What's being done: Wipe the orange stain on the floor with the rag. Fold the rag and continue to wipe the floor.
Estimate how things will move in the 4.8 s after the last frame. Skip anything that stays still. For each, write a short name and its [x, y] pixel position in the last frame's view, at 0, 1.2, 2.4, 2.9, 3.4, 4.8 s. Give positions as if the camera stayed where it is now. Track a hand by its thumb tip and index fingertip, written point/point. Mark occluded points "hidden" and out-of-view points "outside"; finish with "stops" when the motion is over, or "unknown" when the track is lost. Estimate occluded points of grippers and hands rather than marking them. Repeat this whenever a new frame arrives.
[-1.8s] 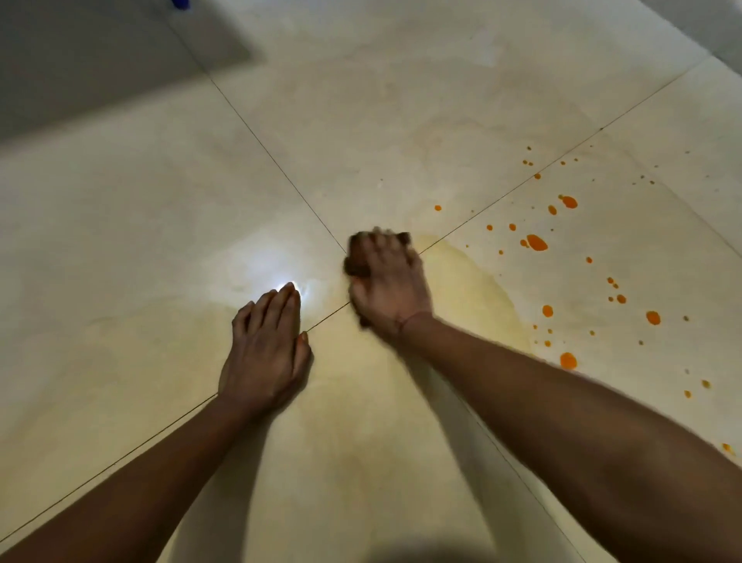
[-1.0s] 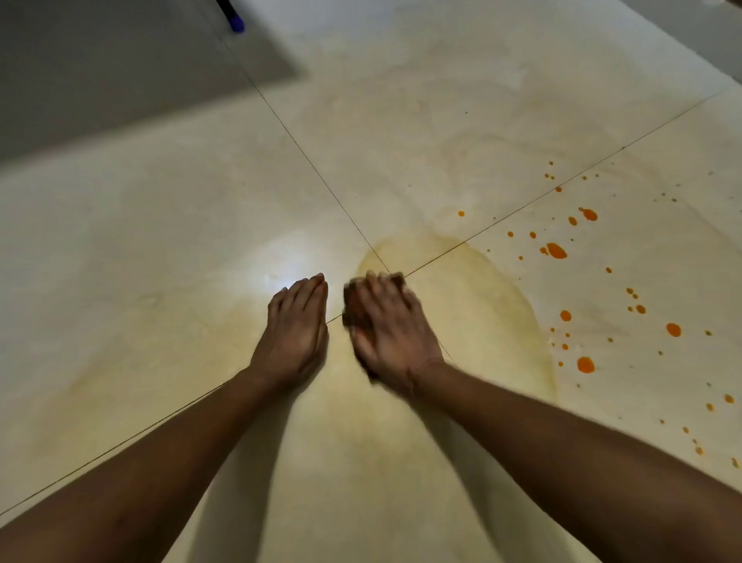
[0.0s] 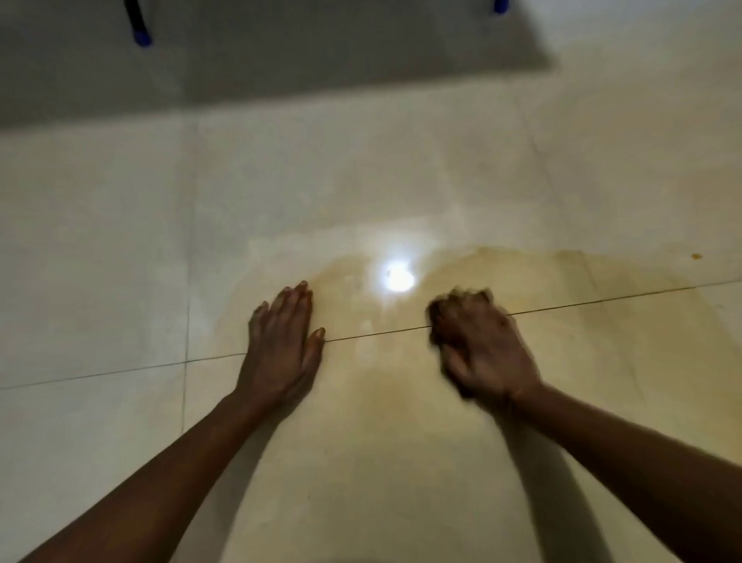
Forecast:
dark brown rag: [458, 334] [388, 367] hidden hidden hidden hidden
left hand: [317, 330]/[306, 292] [250, 349]/[256, 315] unknown
right hand: [447, 349]/[447, 300] [380, 394]/[369, 339] unknown

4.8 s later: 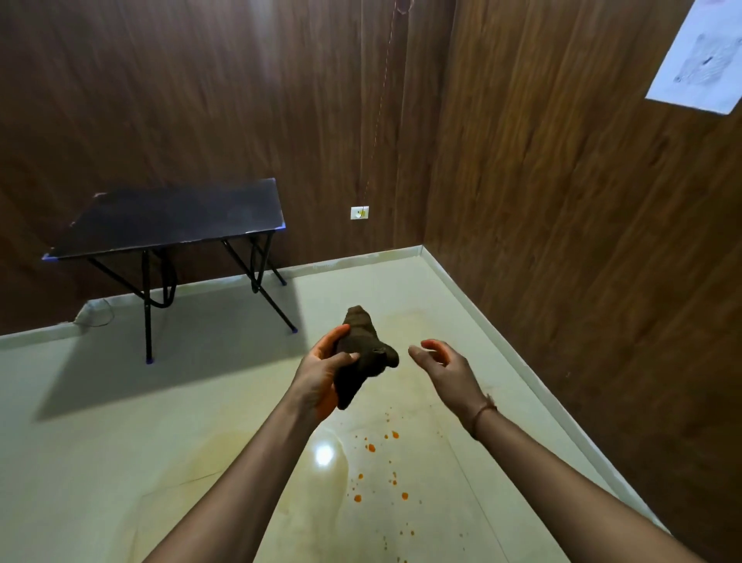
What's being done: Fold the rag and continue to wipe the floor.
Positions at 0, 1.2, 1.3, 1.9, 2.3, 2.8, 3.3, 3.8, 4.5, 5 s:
dark brown rag: [361, 352] [451, 486] [451, 504] [463, 515] [468, 520] [433, 556] outside [429, 536] [407, 557] [425, 507]
left hand: [359, 357]/[353, 328] [446, 485]/[447, 482] [446, 497]/[446, 491] [430, 531]/[430, 527] [422, 531]/[429, 520] [395, 528]/[395, 520] [356, 557]/[347, 544] [354, 559]/[346, 544] [355, 559]/[347, 546] [362, 529]/[349, 513]
right hand: [405, 347]/[413, 344] [457, 485]/[450, 469] [454, 497]/[452, 496] [462, 529]/[459, 521] [457, 529]/[451, 511] outside/[413, 552] outside [417, 545]/[411, 524] outside/[390, 558] [414, 519]/[409, 498]

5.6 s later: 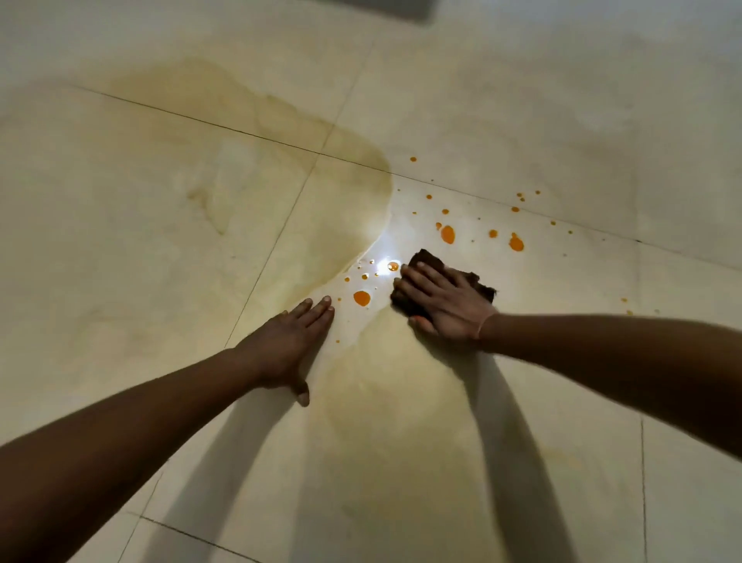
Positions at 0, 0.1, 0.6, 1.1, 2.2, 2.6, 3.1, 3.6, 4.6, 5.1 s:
dark brown rag: [438, 290] [428, 325] [417, 351] [390, 287] [534, 280] [532, 224] [478, 206] [427, 154] [477, 199] [582, 229]
left hand: [308, 400]/[329, 302] [310, 398]/[319, 295] [311, 396]/[275, 315] [305, 417]/[271, 325] [376, 321]/[392, 241] [373, 270]/[397, 190] [373, 267]/[397, 189] [355, 186]/[341, 164] [386, 181]/[373, 161] [520, 212]/[517, 192]
right hand: [410, 312]/[401, 275] [402, 365]/[385, 323] [394, 390]/[372, 344] [358, 309]/[354, 272] [498, 279]/[503, 248] [499, 225]/[511, 200] [443, 205]/[457, 180] [397, 151]/[409, 131] [450, 203]/[460, 176] [551, 217]/[572, 199]

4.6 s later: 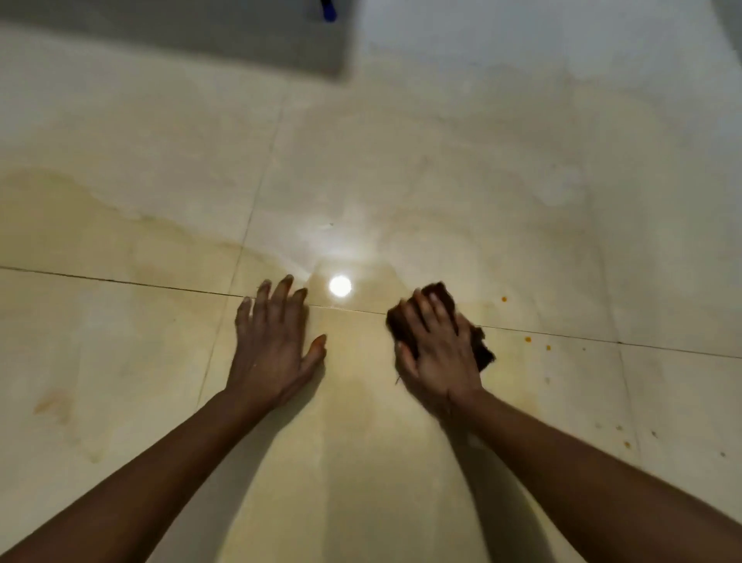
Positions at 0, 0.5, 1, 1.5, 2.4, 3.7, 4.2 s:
dark brown rag: [437, 331] [559, 342] [603, 469] [629, 461] [634, 439] outside outside
left hand: [321, 338]/[299, 298] [492, 350]/[481, 306] [531, 370]/[527, 327] [531, 371]/[526, 327] [555, 391]/[529, 326] [586, 458]/[619, 366] [596, 480]/[634, 363]
right hand: [406, 341]/[411, 297] [523, 331]/[541, 301] [552, 466]/[572, 422] [580, 446]/[600, 411] [594, 416]/[617, 390] outside [713, 430]/[731, 401]

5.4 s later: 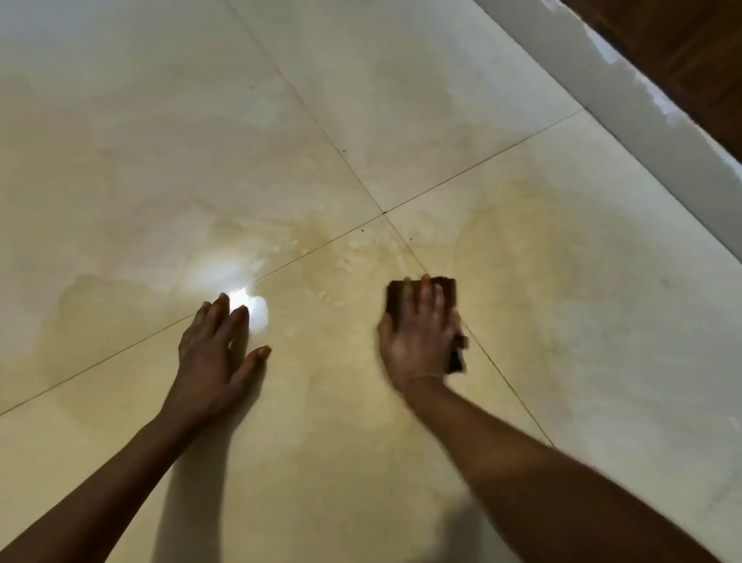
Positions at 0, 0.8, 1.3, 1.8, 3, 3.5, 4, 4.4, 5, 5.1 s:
dark brown rag: [424, 322] [362, 294] [299, 229] [141, 336] outside outside outside outside outside outside
left hand: [264, 346]/[242, 308] [146, 401]/[117, 367] [151, 397]/[115, 367] [122, 410]/[88, 374] outside outside outside outside outside outside
right hand: [387, 320]/[405, 288] [321, 298]/[336, 257] [259, 233]/[279, 206] [113, 375]/[89, 332] outside outside outside outside outside outside

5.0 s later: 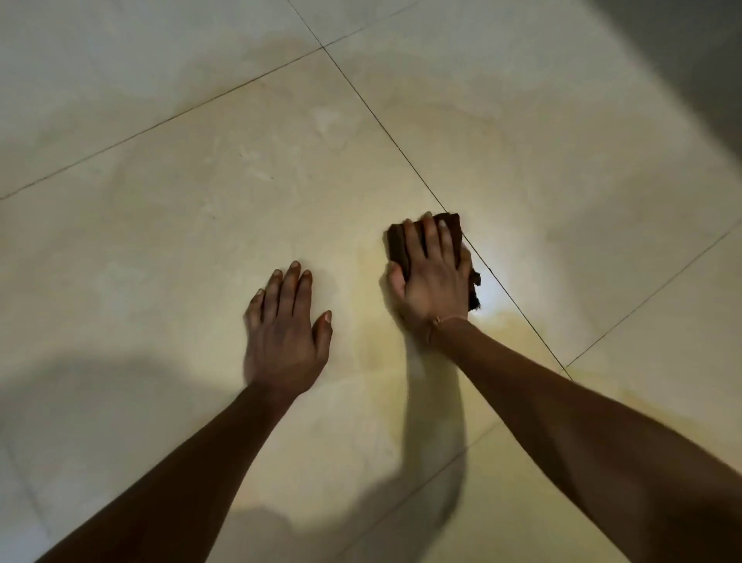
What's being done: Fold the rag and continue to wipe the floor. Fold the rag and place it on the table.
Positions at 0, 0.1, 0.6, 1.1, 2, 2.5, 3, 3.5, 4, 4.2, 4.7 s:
dark brown rag: [431, 265] [450, 344] [519, 408] [531, 437] [587, 473] [585, 345] [462, 179] [395, 185] [468, 342] [563, 457] hidden
left hand: [321, 313]/[302, 276] [323, 313]/[303, 275] [326, 313]/[302, 277] [472, 306]/[450, 266] [467, 308]/[448, 268] [358, 275]/[345, 240] [310, 245]/[293, 211] [306, 244]/[294, 211] [334, 261]/[321, 240] [437, 386]/[425, 387] unknown
right hand: [395, 273]/[413, 233] [412, 351]/[425, 300] [480, 411]/[490, 358] [609, 411]/[589, 398] [542, 463]/[565, 409] [546, 328]/[572, 291] [429, 174]/[455, 143] [363, 190]/[373, 151] [446, 352]/[432, 319] [555, 412]/[537, 410] unknown

